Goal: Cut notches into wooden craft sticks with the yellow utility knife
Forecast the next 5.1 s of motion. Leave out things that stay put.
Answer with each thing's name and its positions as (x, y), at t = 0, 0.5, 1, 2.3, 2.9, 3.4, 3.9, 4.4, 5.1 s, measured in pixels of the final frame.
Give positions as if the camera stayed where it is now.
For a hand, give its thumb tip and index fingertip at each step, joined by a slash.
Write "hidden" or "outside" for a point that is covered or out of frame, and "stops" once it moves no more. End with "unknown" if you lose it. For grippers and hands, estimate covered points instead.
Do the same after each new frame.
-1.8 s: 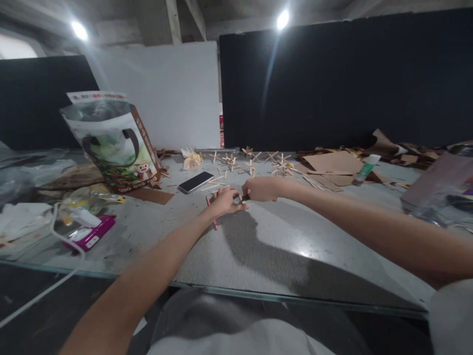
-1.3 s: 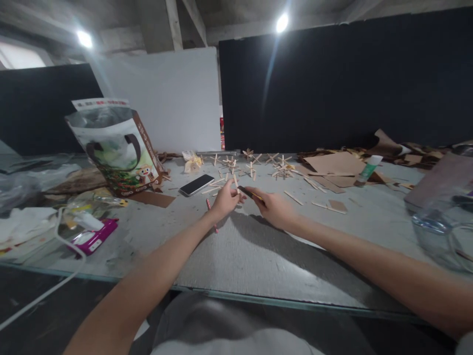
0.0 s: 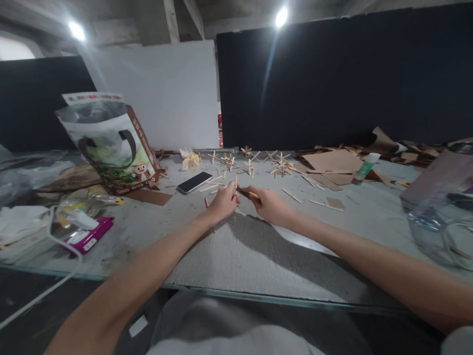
yellow utility knife: (249, 193) (248, 193) (248, 196) (248, 194) (247, 191) (249, 197) (254, 197) (265, 180) (269, 181)
wooden craft stick: (236, 184) (235, 184) (237, 186) (235, 181) (233, 178) (233, 178) (234, 178) (243, 190) (250, 196)
left hand: (237, 198)/(241, 190) (237, 195)/(240, 186) (235, 192)/(242, 180) (236, 188)/(237, 169) (237, 185)/(236, 166) (237, 184)/(234, 166) (238, 182)/(234, 167) (248, 193)/(247, 191) (252, 196)/(251, 199)
right hand: (252, 200)/(240, 192) (251, 199)/(240, 191) (250, 201)/(242, 190) (250, 200)/(243, 189) (251, 194)/(243, 186) (249, 194)/(243, 186) (252, 189)/(246, 182) (254, 187)/(252, 188) (257, 185)/(259, 192)

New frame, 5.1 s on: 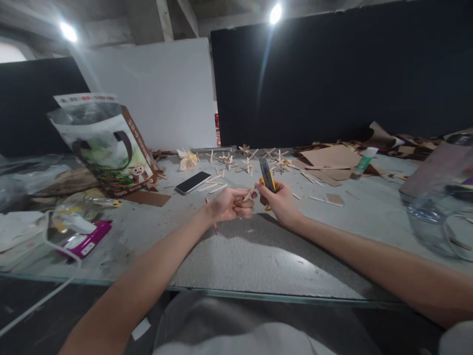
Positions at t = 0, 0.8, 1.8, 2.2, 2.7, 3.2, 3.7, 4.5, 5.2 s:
yellow utility knife: (268, 178) (263, 175) (269, 175) (266, 175) (265, 183) (266, 179) (265, 177) (246, 167) (258, 170)
wooden craft stick: (249, 194) (245, 189) (254, 188) (245, 180) (237, 178) (251, 183) (252, 185) (237, 188) (233, 195)
left hand: (251, 195)/(250, 197) (246, 191)/(246, 188) (262, 190)/(251, 199) (248, 181)/(249, 194) (236, 177)/(241, 193) (246, 183)/(253, 190) (250, 188)/(251, 199) (238, 191)/(238, 190) (228, 188)/(233, 189)
right hand: (256, 183)/(259, 190) (252, 178)/(253, 184) (256, 177)/(262, 192) (254, 172)/(261, 191) (254, 180)/(260, 197) (256, 177)/(258, 191) (256, 177)/(260, 190) (245, 167)/(248, 163) (247, 169)/(245, 177)

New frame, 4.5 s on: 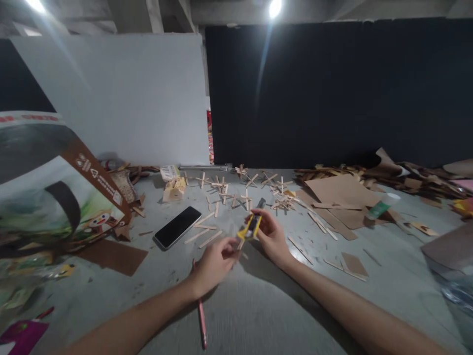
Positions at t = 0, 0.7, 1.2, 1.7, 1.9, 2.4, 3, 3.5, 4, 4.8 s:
yellow utility knife: (252, 223) (267, 227) (269, 223) (262, 230) (261, 231) (265, 233) (271, 241) (270, 244) (269, 242) (272, 245)
left hand: (240, 252)/(239, 246) (226, 243)/(232, 240) (238, 260)/(241, 248) (241, 268)/(241, 244) stops
right hand: (252, 225)/(254, 214) (253, 228)/(249, 230) (256, 223)/(257, 225) (247, 234)/(248, 238) (246, 235)/(249, 238) (247, 236)/(256, 240) (247, 242)/(244, 253) (244, 239)/(241, 258) stops

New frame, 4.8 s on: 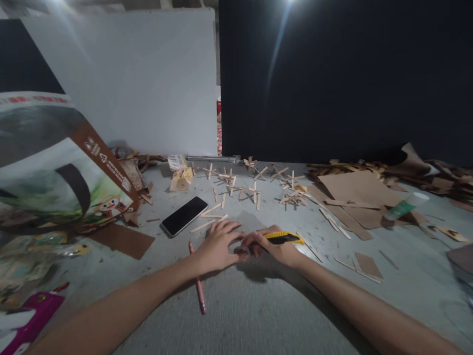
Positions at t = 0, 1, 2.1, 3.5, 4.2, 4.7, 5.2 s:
yellow utility knife: (279, 238) (277, 244) (278, 240) (277, 243) (277, 272) (280, 268) (276, 268)
wooden craft stick: (243, 247) (245, 244) (246, 246) (246, 236) (244, 241) (242, 233) (242, 232)
left hand: (246, 258)/(247, 239) (246, 256)/(246, 237) (185, 211)/(180, 206) (245, 254)/(246, 234) (241, 251)/(245, 230) (240, 247)/(241, 224) (237, 245)/(242, 220)
right hand: (251, 233)/(246, 250) (251, 239)/(248, 256) (252, 233)/(244, 249) (253, 242)/(248, 254) (250, 257)/(241, 257) stops

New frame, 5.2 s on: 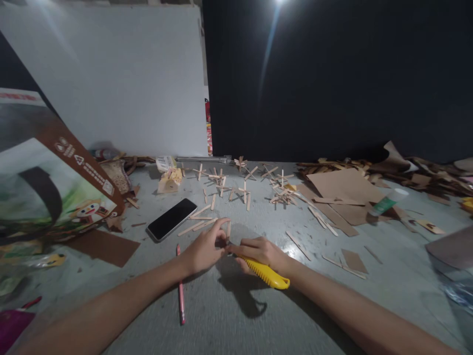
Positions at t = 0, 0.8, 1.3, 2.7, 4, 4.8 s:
yellow utility knife: (263, 271) (261, 262) (259, 263) (262, 246) (260, 237) (261, 236)
wooden craft stick: (229, 235) (224, 233) (224, 233) (220, 229) stops
left hand: (226, 248)/(231, 222) (226, 241)/(226, 221) (226, 242)/(225, 222) (229, 236)/(218, 219) (224, 237)/(220, 220) (223, 237)/(221, 220)
right hand: (237, 260)/(225, 252) (241, 248)/(230, 243) (241, 250)/(228, 245) (241, 236)/(229, 234) (241, 229)/(233, 230) (243, 228)/(234, 228)

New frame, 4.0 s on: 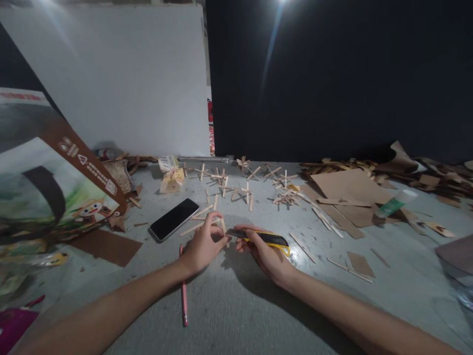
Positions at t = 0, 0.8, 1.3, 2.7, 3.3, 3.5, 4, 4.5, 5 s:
left hand: (227, 238)/(223, 220) (226, 238)/(223, 220) (228, 236)/(223, 217) (229, 234)/(226, 215) (233, 234)/(223, 215) (231, 230)/(225, 222) (229, 223)/(228, 234) stops

